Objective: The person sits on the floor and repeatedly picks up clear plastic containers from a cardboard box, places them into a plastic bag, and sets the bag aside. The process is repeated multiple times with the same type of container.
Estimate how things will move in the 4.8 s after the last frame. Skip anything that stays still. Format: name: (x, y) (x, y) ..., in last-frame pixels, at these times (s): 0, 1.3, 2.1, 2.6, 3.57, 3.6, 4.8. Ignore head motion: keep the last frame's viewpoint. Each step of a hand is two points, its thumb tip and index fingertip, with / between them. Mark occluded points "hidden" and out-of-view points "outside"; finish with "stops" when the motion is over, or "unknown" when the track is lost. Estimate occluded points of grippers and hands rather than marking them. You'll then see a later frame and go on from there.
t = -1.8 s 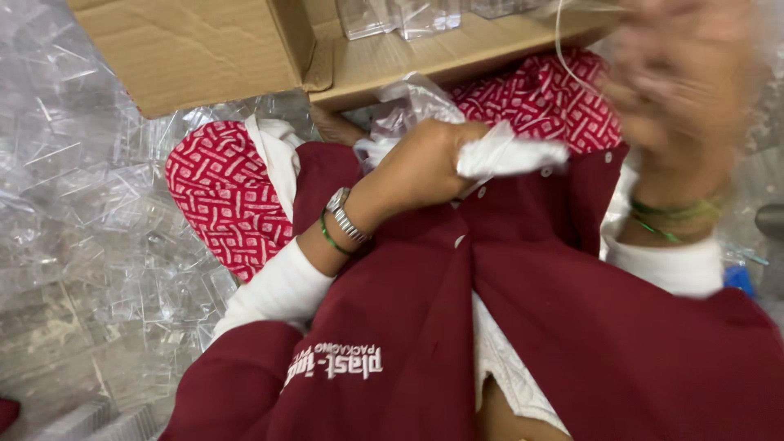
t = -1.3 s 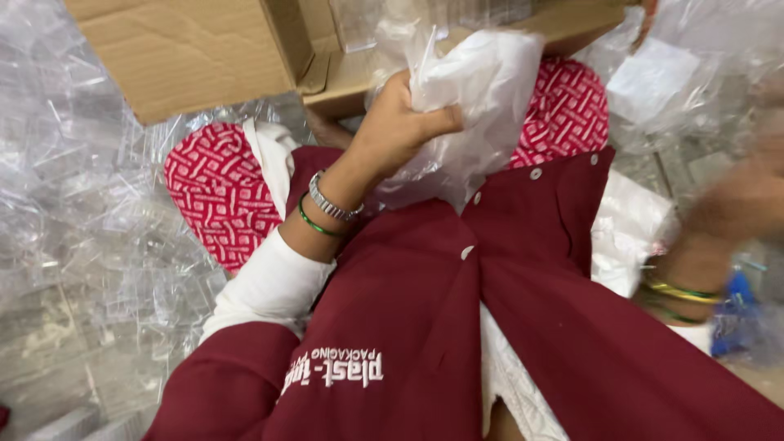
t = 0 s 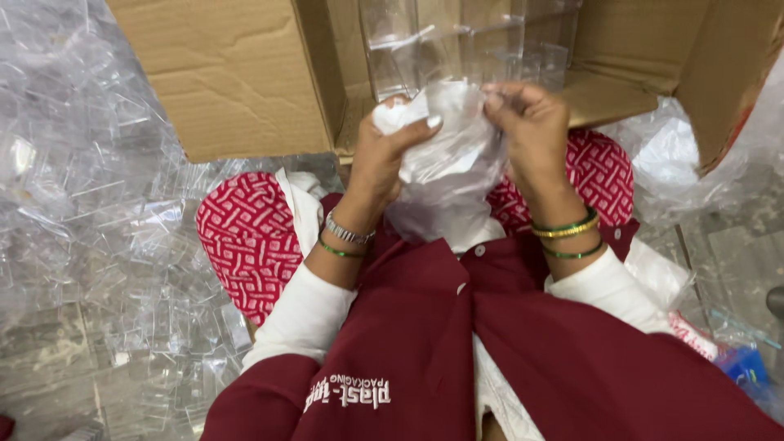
bunch of clear plastic bags: (439, 165) (459, 38) (464, 85) (464, 166) (471, 153) (471, 152) (399, 167)
clear plastic bag: (472, 129) outside (588, 65) (529, 225) hidden hidden hidden
clear plastic container: hidden hidden (533, 34) (537, 220) hidden hidden hidden
left hand: (440, 128)/(432, 105) outside (466, 16)/(467, 21) (516, 120)/(498, 121) (492, 116)/(505, 82) (492, 115)/(505, 80) (447, 101)/(426, 90)
right hand: (483, 99)/(484, 91) outside (567, 12)/(545, 2) (570, 234)/(544, 173) (567, 167)/(573, 153) (550, 163)/(551, 141) (483, 91)/(485, 71)

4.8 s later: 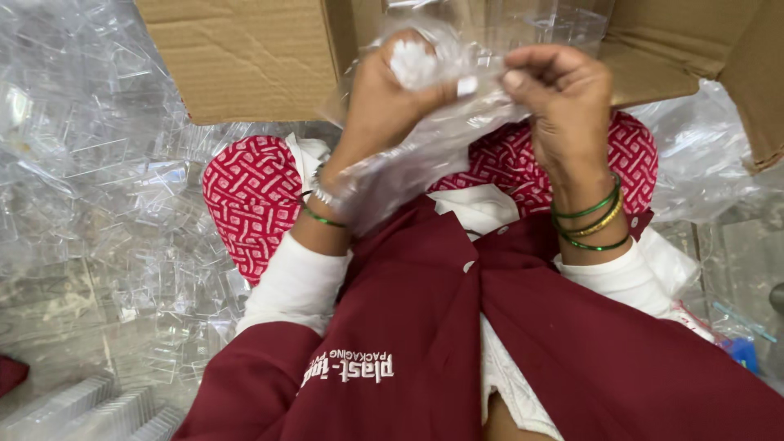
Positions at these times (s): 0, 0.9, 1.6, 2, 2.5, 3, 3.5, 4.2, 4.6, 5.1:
bunch of clear plastic bags: (404, 153) (457, 117) (427, 106) (440, 138) (425, 78) (428, 68) (456, 157) (475, 163) (450, 181) (447, 167)
clear plastic bag: (466, 104) (499, 107) (466, 69) (498, 56) outside outside (620, 118) (727, 164) (729, 209) hidden
clear plastic bag: hidden hidden hidden hidden hidden hidden hidden hidden (519, 160) (508, 124)
clear plastic container: hidden outside outside outside outside outside (586, 96) hidden hidden hidden
left hand: (461, 85)/(439, 71) (447, 42)/(449, 38) (449, 16)/outside (454, 53)/(459, 62) outside outside (533, 52)/(539, 43) (510, 81)/(511, 59) (494, 105)/(481, 89) (449, 81)/(463, 94)
right hand: (501, 76)/(505, 53) (539, 15)/(537, 34) (558, 41)/(580, 1) outside/(555, 1) unknown

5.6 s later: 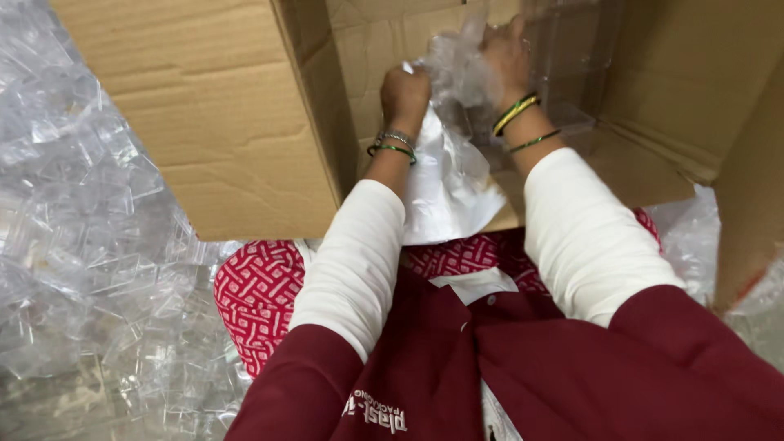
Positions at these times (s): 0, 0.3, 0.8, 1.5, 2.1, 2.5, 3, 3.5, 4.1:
bunch of clear plastic bags: (443, 181) (443, 186) (419, 268) (477, 395) (468, 314) (487, 311) (454, 315) (475, 295) (462, 206)
clear plastic bag: (459, 67) (437, 75) (490, 165) outside (588, 393) (780, 269) (781, 359) hidden hidden
clear plastic bag: hidden hidden hidden hidden hidden hidden hidden (549, 295) (540, 140)
clear plastic container: (453, 83) (448, 75) (489, 165) (607, 417) (592, 365) hidden hidden hidden hidden
left hand: (422, 57)/(418, 67) (427, 61)/(426, 59) (425, 127)/(439, 110) (571, 317)/(549, 305) (552, 238)/(537, 234) (521, 246)/(528, 220) (467, 273)/(459, 225) (472, 235)/(472, 218) (467, 93)/(472, 100)
right hand: (485, 37)/(478, 19) (492, 43)/(473, 13) (542, 140)/(551, 114) (622, 346)/(565, 295) (643, 339)/(627, 323) (734, 249)/(749, 253) (505, 249)/(511, 208) (541, 206)/(535, 201) (612, 67)/(624, 69)

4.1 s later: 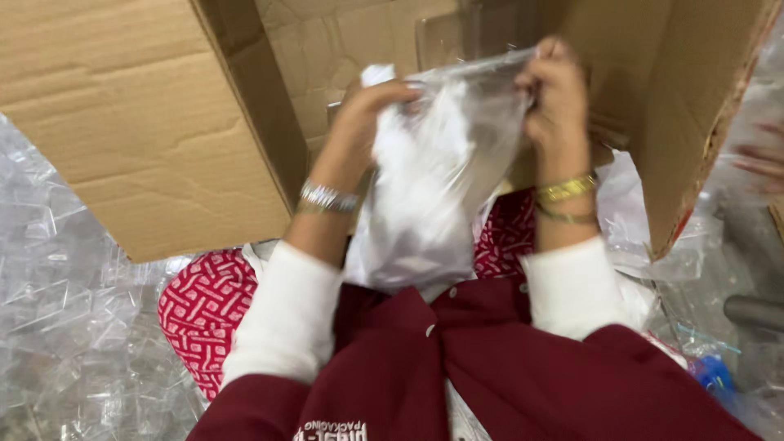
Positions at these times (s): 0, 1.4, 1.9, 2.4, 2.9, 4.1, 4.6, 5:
bunch of clear plastic bags: (410, 196) (412, 285) (433, 274) (451, 278) (422, 268) (450, 152) (476, 104) (463, 98)
clear plastic bag: (472, 123) (517, 293) (633, 225) (680, 279) hidden hidden hidden hidden
clear plastic bag: hidden hidden hidden hidden (442, 203) (413, 83) (455, 37) (521, 15)
clear plastic container: (443, 43) (499, 250) (634, 221) hidden hidden hidden hidden hidden
clear plastic container: outside outside outside hidden hidden hidden hidden (481, 0)
left hand: (402, 85)/(407, 91) (474, 198)/(476, 192) (470, 213)/(468, 179) (464, 215)/(455, 198) (422, 205)/(400, 166) (458, 9)/(459, 15) outside outside
right hand: (530, 53)/(541, 54) (508, 272)/(492, 248) (650, 228)/(668, 214) (485, 241)/(493, 215) (450, 184)/(459, 162) unknown

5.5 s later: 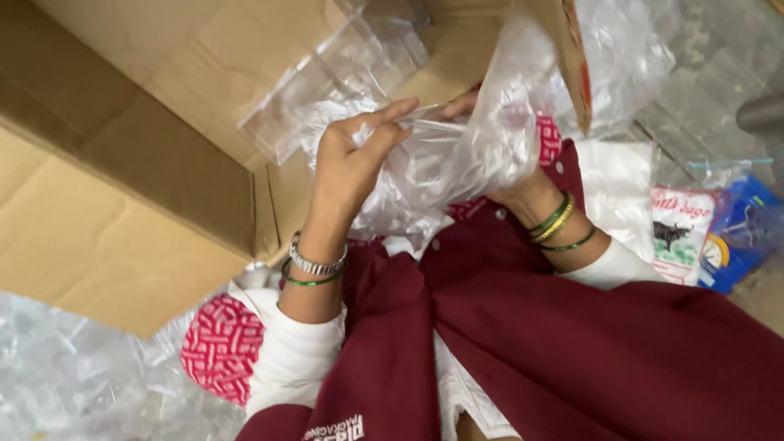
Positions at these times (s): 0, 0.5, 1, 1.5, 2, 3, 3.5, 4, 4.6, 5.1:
bunch of clear plastic bags: (386, 190) (429, 224) (436, 215) (410, 206) (367, 243) (372, 185) (381, 107) (358, 110) (395, 253) (426, 237)
clear plastic bag: (478, 135) (510, 252) (598, 99) hidden hidden hidden hidden hidden hidden hidden
clear plastic bag: hidden hidden hidden hidden (397, 239) (374, 45) outside outside (450, 233) (540, 244)
clear plastic container: (447, 141) (532, 246) (608, 137) hidden hidden hidden hidden hidden hidden hidden
clear plastic container: hidden hidden hidden hidden hidden hidden hidden outside (459, 216) (545, 220)
left hand: (394, 132)/(407, 114) (459, 145)/(455, 169) (423, 200)/(408, 155) (372, 160)/(383, 144) (348, 198)/(331, 189) (334, 90)/(338, 90) outside outside (417, 189)/(416, 173) (445, 165)/(439, 166)
right hand: (460, 134)/(435, 103) (536, 250)/(491, 223) (619, 129)/(642, 105) (596, 52)/(633, 45) (408, 150)/(410, 139) outside/(411, 6) unknown

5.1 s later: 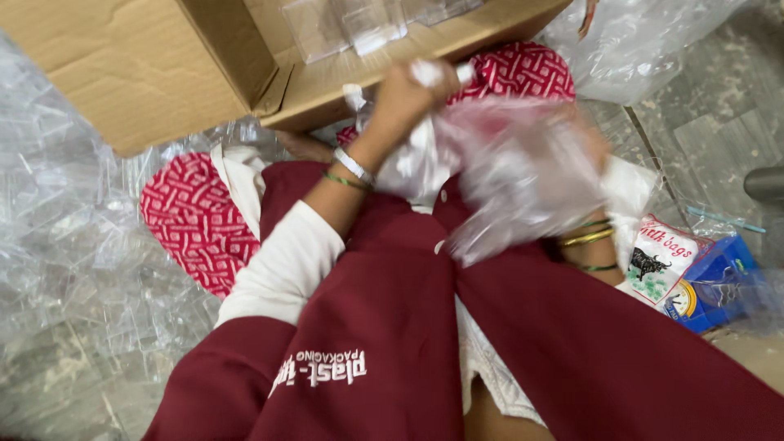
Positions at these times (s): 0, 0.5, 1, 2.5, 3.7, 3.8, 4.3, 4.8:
bunch of clear plastic bags: (414, 153) (407, 115) (386, 113) (411, 111) (457, 154) (453, 167) (458, 168) (459, 177)
clear plastic bag: (521, 178) (631, 68) (593, 58) hidden hidden hidden hidden hidden
clear plastic bag: hidden hidden hidden (477, 57) (517, 114) (515, 132) (520, 151) (475, 114)
left hand: (457, 80)/(451, 83) (397, 44)/(414, 14) (355, 13)/(386, 11) (417, 24)/(418, 26) (478, 64)/(482, 71) (490, 81)/(494, 90) (507, 106)/(509, 97) (477, 107)/(473, 103)
right hand: (545, 140)/(533, 146) (637, 83)/(661, 76) (416, 145)/(405, 138) outside (578, 67)/(568, 67) (576, 91)/(568, 93) (576, 112)/(568, 110) (548, 135)/(541, 130)

